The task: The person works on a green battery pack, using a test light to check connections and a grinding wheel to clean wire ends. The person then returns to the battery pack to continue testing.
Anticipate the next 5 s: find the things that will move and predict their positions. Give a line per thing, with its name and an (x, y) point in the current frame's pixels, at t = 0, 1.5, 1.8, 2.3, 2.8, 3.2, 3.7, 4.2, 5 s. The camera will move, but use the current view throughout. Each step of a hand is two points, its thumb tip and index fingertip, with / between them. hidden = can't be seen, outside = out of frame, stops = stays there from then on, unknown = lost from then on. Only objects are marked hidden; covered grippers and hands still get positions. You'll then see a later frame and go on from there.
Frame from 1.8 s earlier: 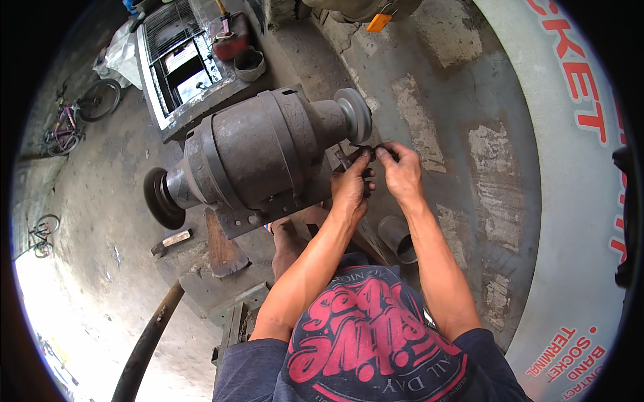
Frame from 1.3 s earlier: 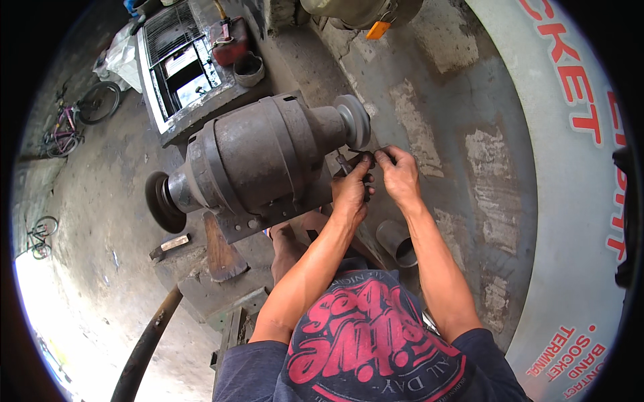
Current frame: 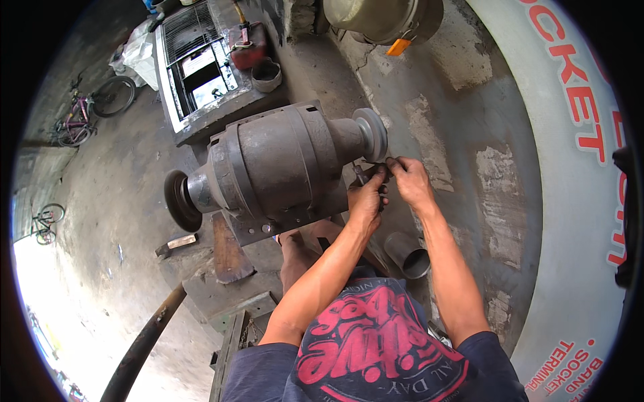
test light probe with clear handle and wire lead: (368, 177) hidden hidden (391, 169) (394, 166) (391, 163) (394, 172) (378, 181) (373, 175)
left hand: (383, 170)/(383, 169) (383, 145)/(387, 146) (390, 148)/(393, 149) (391, 162)/(396, 162) (394, 162)/(398, 161) (391, 161)/(397, 160) (395, 166)/(399, 167) (387, 174)/(391, 175) (383, 168)/(385, 168)
right hand: (392, 160)/(393, 169) (397, 155)/(398, 153) (397, 154)/(399, 153) (396, 160)/(398, 161) (397, 157)/(398, 155) (397, 157)/(397, 155) (403, 164)/(402, 158) (398, 176)/(401, 170) (392, 167)/(392, 166)

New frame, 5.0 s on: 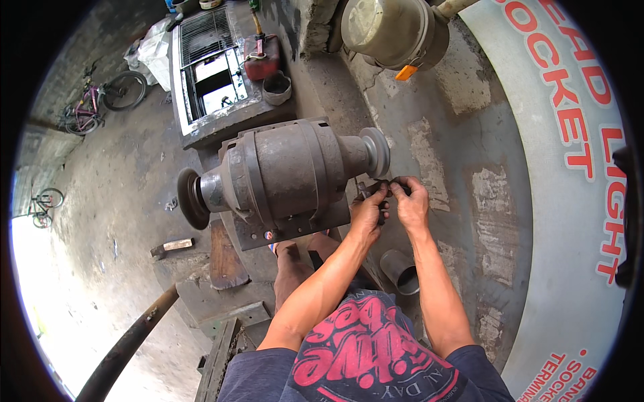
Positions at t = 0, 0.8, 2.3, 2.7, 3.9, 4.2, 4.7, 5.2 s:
test light probe with clear handle and wire lead: (374, 191) (372, 190) (335, 247) (246, 256) (230, 235) (234, 259) (258, 327) (355, 384)
left hand: (384, 185)/(386, 185) (383, 184)/(384, 184) (357, 240)/(362, 239) (256, 250)/(265, 246) (238, 224)/(246, 220) (248, 260)/(253, 258) (272, 339)/(261, 325) (350, 396)/(349, 380)
right hand: (392, 184)/(393, 184) (392, 181)/(391, 183) (369, 241)/(367, 243) (272, 256)/(273, 250) (247, 218)/(248, 230) (258, 256)/(261, 258) (296, 332)/(295, 326) (380, 386)/(385, 385)

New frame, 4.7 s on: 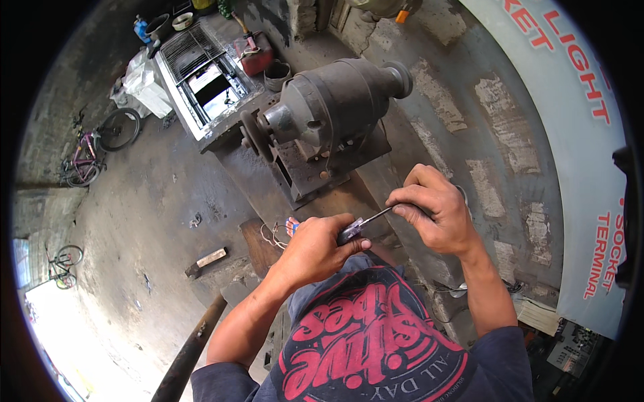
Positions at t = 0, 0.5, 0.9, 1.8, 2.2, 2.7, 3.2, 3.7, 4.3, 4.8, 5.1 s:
test light probe with clear handle and wire lead: (354, 229) (457, 275) (490, 300) (513, 312) (512, 343) (497, 384) (491, 397) (497, 400) (516, 384) (521, 376) (514, 372)
left hand: (369, 244)/(351, 237) (456, 292)/(448, 277) (485, 314)/(489, 294) (512, 317)/(514, 310) (517, 348)/(507, 347) (496, 386)/(493, 383) (492, 397)/(490, 398) (500, 400)/(495, 401) (514, 387)/(513, 383) (522, 372)/(519, 374) (514, 374)/(512, 368)
right hand: (398, 210)/(396, 200) (477, 273)/(482, 267) (498, 302)/(502, 298) (512, 320)/(515, 319) (505, 354)/(511, 351) (492, 390)/(495, 391) (485, 401)/outside outside (517, 387)/(519, 385) (534, 366)/(531, 366) (529, 358)/(524, 362)

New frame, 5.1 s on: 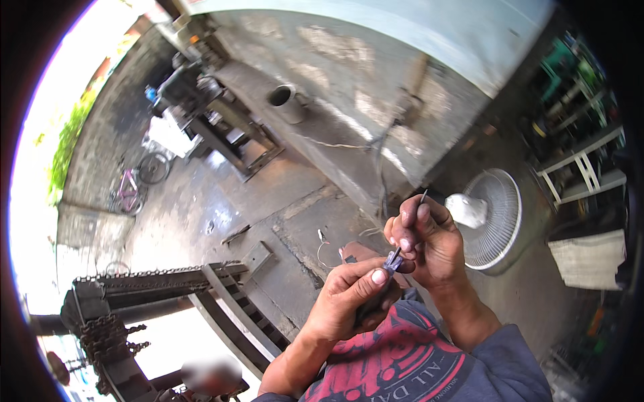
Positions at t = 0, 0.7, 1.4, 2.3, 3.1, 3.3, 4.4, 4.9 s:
test light probe with clear handle and wire lead: (390, 265) (190, 187) (151, 169) (191, 278) (527, 368) (544, 373) hidden hidden
left hand: (382, 268)/(406, 267) (190, 184)/(199, 185) (150, 163)/(156, 166) (190, 287)/(191, 298) (540, 368)/(539, 369) (551, 376)/(554, 370) (591, 343)/(591, 342) (605, 316)/(605, 315)
right hand: (430, 205)/(408, 218) (224, 134)/(223, 144) (212, 107)/(211, 112) (251, 224)/(258, 235) (402, 386)/(405, 386) (457, 396)/(467, 392) unknown

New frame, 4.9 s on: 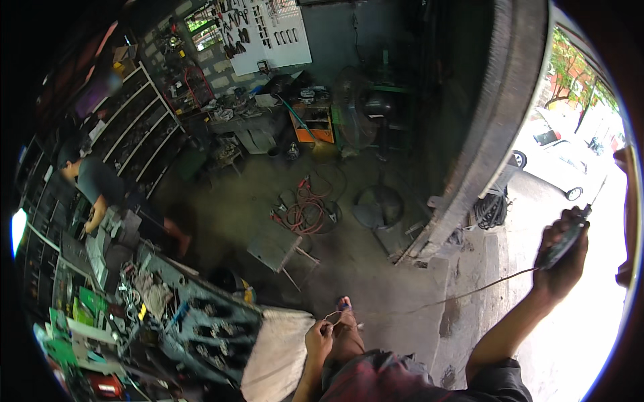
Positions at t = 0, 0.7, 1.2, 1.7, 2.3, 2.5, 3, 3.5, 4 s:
test light probe with clear handle and wire lead: (565, 241) (416, 68) (381, 57) (357, 55) (334, 51) (330, 56) (333, 58) (347, 71) (351, 75)
left hand: (332, 326)/(330, 326) (255, 153)/(257, 151) (263, 125)/(267, 127) (264, 89)/(266, 89) (311, 85)/(313, 86) (325, 94)/(327, 95) (341, 96)/(340, 97) (341, 91)/(341, 92) (345, 96)/(345, 98)
right hand: (584, 232)/(574, 210) (425, 62)/(416, 62) (385, 50)/(393, 50) (360, 49)/(363, 53) (333, 49)/(340, 52) (330, 54)/(337, 56) (331, 55)/(338, 59) (344, 72)/(348, 71) (347, 73)/(350, 77)

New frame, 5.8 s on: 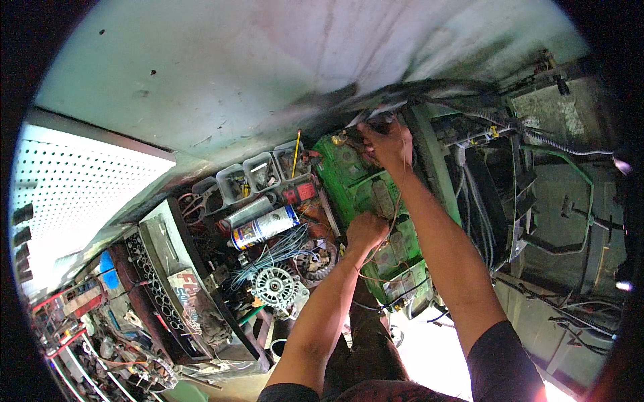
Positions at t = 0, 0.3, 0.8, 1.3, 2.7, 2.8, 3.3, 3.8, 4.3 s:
test light probe with clear handle and wire lead: (378, 125) (376, 121) (373, 119) (375, 117) (376, 114) (376, 113) (377, 113) (458, 247) (441, 249)
left hand: (385, 224)/(375, 227) (382, 223)/(373, 226) (370, 223)/(377, 223) (377, 221)/(372, 220) (381, 221)/(374, 225) (381, 220)/(375, 224) (383, 219)/(378, 221) (377, 303)/(376, 304) (401, 302)/(404, 307)
right hand: (360, 126)/(369, 130) (361, 118)/(367, 123) (358, 117)/(365, 116) (357, 118)/(365, 122) (358, 114)/(366, 116) (359, 114)/(368, 115) (361, 114)/(369, 115) (430, 249)/(436, 245) (419, 249)/(423, 241)

